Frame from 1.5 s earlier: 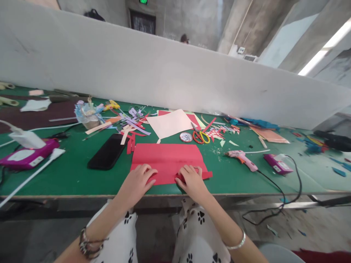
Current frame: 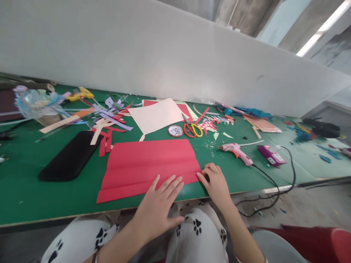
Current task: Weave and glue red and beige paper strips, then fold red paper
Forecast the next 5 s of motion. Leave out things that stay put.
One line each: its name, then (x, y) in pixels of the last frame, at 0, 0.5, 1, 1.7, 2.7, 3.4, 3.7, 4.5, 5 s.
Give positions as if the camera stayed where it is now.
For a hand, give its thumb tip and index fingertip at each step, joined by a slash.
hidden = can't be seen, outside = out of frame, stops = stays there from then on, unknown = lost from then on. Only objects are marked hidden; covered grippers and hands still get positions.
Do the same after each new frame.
creased red paper sheet: (151, 167) (151, 167) (152, 166) (150, 163) (152, 166) (153, 165) (154, 174) (148, 172) (144, 175)
left hand: (185, 220)/(186, 183) (163, 220)/(171, 186) (142, 225)/(152, 190) (133, 223)/(145, 191) (59, 165)/(41, 152) (82, 167)/(75, 150) (147, 212)/(156, 199) (150, 192)/(144, 193) (146, 198)/(152, 189)
right hand: (198, 172)/(202, 179) (198, 172)/(202, 179) (167, 208)/(165, 184) (197, 195)/(195, 175) (195, 196)/(194, 177) (179, 199)/(178, 178) (171, 202)/(166, 196) (181, 181)/(180, 186) (159, 203)/(157, 182)

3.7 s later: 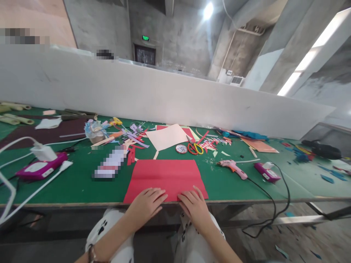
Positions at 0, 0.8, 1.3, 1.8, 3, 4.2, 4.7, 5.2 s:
creased red paper sheet: (166, 180) (161, 179) (158, 180) (164, 174) (163, 173) (167, 185) (168, 180) (171, 199)
left hand: (162, 205)/(168, 196) (165, 188)/(160, 192) (161, 195)/(165, 190) (164, 204)/(166, 186) (132, 211)/(137, 192) (146, 184)/(150, 186) (134, 175)/(142, 171) (137, 188)/(152, 183)
right hand: (179, 201)/(176, 196) (187, 185)/(186, 190) (171, 198)/(169, 183) (159, 208)/(167, 182) (144, 205)/(150, 184) (169, 181)/(169, 185) (199, 171)/(195, 166) (158, 196)/(160, 200)

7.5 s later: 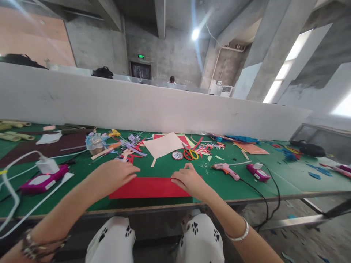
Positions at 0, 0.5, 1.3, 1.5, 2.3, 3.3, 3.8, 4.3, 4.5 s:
creased red paper sheet: (152, 188) (154, 186) (134, 178) (138, 186) (159, 199) (152, 203) (152, 202) (179, 164) (188, 152)
right hand: (172, 178)/(172, 181) (171, 175)/(172, 179) (184, 160)/(179, 162) (179, 164)/(172, 164) (164, 173)/(168, 170) (161, 188)/(162, 175) (164, 184)/(162, 179) unknown

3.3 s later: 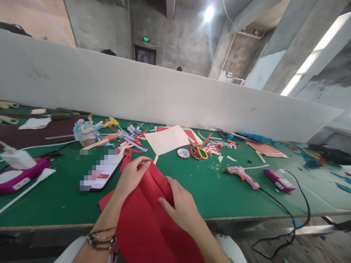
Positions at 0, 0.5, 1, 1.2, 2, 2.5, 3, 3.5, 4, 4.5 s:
creased red paper sheet: (151, 219) (151, 218) (190, 168) (202, 152) (180, 181) (178, 179) (176, 178) (175, 178) (168, 175) (169, 179)
left hand: (151, 161)/(152, 162) (150, 176)/(152, 159) (152, 172)/(149, 153) (149, 165)/(141, 147) (166, 199)/(168, 199) (166, 194)/(162, 200) (165, 193)/(162, 196) (169, 195)/(170, 189) (163, 182)/(161, 184) (162, 186)/(159, 188)

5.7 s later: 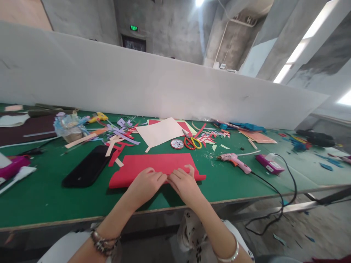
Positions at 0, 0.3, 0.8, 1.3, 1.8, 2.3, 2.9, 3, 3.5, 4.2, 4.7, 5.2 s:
creased red paper sheet: (157, 168) (162, 167) (163, 165) (160, 168) (151, 165) (147, 163) (142, 173) (142, 174) (141, 194) (152, 214) (153, 215) (132, 219)
left hand: (161, 178)/(163, 182) (150, 175)/(147, 182) (147, 179)/(149, 174) (153, 183)/(151, 189) (138, 178)/(139, 182) (140, 176)/(140, 178) (155, 183)/(154, 188) (154, 181)/(152, 187) (117, 167)/(116, 174) (129, 180)/(147, 177) (139, 165)/(142, 152) (146, 166)/(147, 166)
right hand: (169, 177)/(171, 182) (181, 171)/(181, 175) (179, 174)/(176, 175) (163, 181)/(164, 186) (189, 168)/(189, 174) (191, 170)/(189, 165) (161, 184)/(164, 186) (163, 182)/(166, 185) (185, 166)/(184, 169) (192, 164)/(187, 163) (167, 183)/(163, 185) (161, 167)/(167, 165)

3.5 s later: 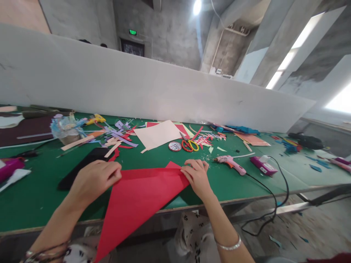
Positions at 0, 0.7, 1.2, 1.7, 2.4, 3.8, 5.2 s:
creased red paper sheet: (140, 196) (151, 215) (152, 216) (131, 221) (131, 230) (135, 231) (143, 226)
left hand: (116, 169)/(115, 176) (128, 182)/(146, 179) (139, 167)/(141, 154) (144, 168)/(145, 168) (154, 167)/(152, 176) (153, 164)/(146, 178) (147, 165)/(140, 174)
right hand: (183, 168)/(182, 170) (190, 166)/(185, 164) (165, 185)/(162, 187) (160, 168)/(165, 167) (156, 167)/(158, 175) (154, 172)/(158, 180) (158, 172)/(161, 183)

